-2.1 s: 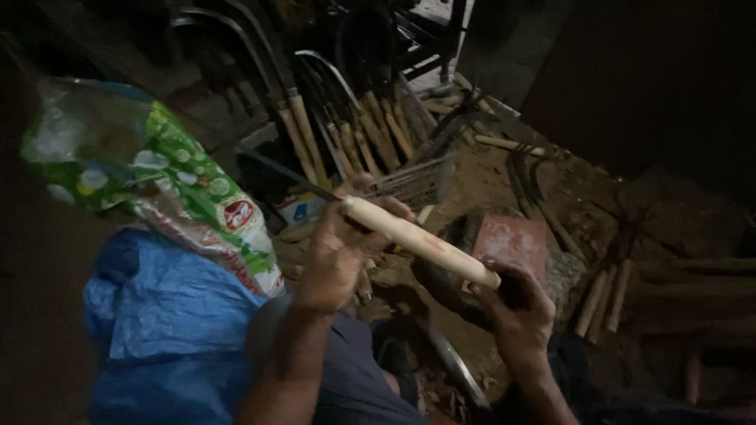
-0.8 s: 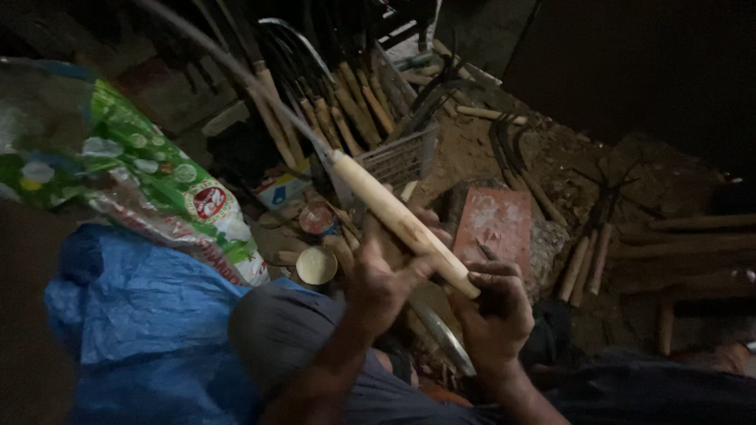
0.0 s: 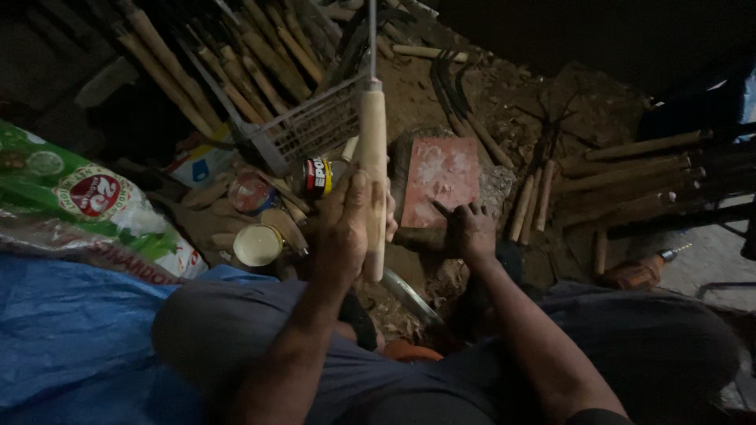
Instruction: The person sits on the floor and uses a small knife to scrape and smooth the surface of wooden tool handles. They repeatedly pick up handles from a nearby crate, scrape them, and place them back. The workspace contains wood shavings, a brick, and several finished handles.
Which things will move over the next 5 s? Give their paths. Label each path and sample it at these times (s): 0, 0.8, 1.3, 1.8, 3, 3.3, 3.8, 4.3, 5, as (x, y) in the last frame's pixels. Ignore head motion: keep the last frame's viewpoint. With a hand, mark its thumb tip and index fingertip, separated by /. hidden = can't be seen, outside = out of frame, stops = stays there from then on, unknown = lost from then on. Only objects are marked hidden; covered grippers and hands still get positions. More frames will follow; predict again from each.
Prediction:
sickle with pale wooden handle: (373, 148) (401, 167) (399, 168) (402, 171) (407, 177) (412, 183) (412, 184) (407, 180) (412, 186)
small scraping knife: (446, 214) (454, 205) (465, 205) (430, 231) (430, 232) (431, 233) (428, 230) (422, 250) (427, 223)
left hand: (359, 176)/(379, 164) (385, 165)/(405, 189) (383, 166)/(406, 184) (383, 171)/(411, 195) (384, 173)/(416, 205) (389, 180)/(418, 206) (391, 178)/(419, 196) (387, 176)/(415, 203) (393, 182)/(418, 198)
right hand: (453, 220)/(456, 214) (451, 211)/(451, 201) (473, 221)/(468, 207) (442, 247)/(429, 220) (447, 250)/(435, 229) (450, 246)/(432, 230) (444, 237)/(432, 223) (433, 262)/(425, 243) (442, 234)/(429, 217)

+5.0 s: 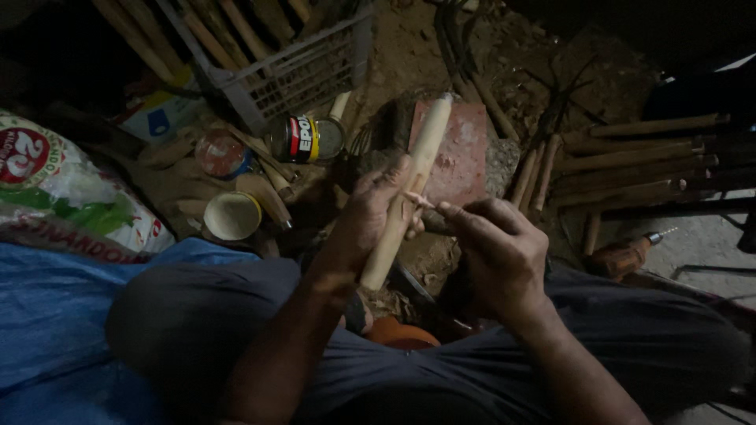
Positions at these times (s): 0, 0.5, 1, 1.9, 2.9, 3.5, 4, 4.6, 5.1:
sickle with pale wooden handle: (419, 163) (412, 162) (414, 160) (405, 157) (420, 165) (401, 150) (398, 162) (397, 154) (557, 115)
small scraping knife: (436, 209) (421, 253) (432, 210) (433, 215) (458, 190) (460, 203) (449, 187) (453, 193) (453, 193)
left hand: (399, 158)/(424, 177) (390, 157)/(418, 182) (391, 158)/(422, 188) (383, 149)/(415, 173) (394, 164)/(418, 175) (388, 160)/(411, 153) (397, 173)/(404, 166) (400, 170)/(399, 145) (408, 179)/(404, 151)
right hand: (452, 222)/(440, 203) (437, 259)/(421, 244) (443, 227)/(438, 204) (443, 235)/(438, 216) (465, 210)/(464, 192) (453, 214)/(454, 197) (443, 192)/(449, 174) (401, 234)/(411, 198) (526, 167)/(538, 159)

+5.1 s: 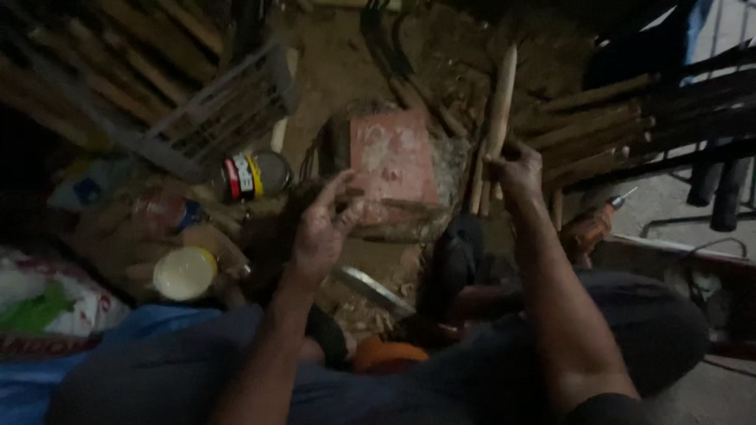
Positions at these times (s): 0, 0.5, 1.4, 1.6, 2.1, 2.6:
sickle with pale wooden handle: (502, 100) (477, 164) (485, 158) (484, 158) (486, 158) (474, 166)
left hand: (359, 201)/(353, 170) (365, 210)/(357, 182) (381, 205)/(375, 181) (381, 204)/(374, 181) (385, 201)/(380, 179) (243, 114)/(253, 113)
right hand: (483, 158)/(494, 147) (469, 193)/(478, 187) (479, 180)/(485, 183) (476, 182)/(483, 181) (479, 181)/(490, 172) (475, 102)/(481, 83)

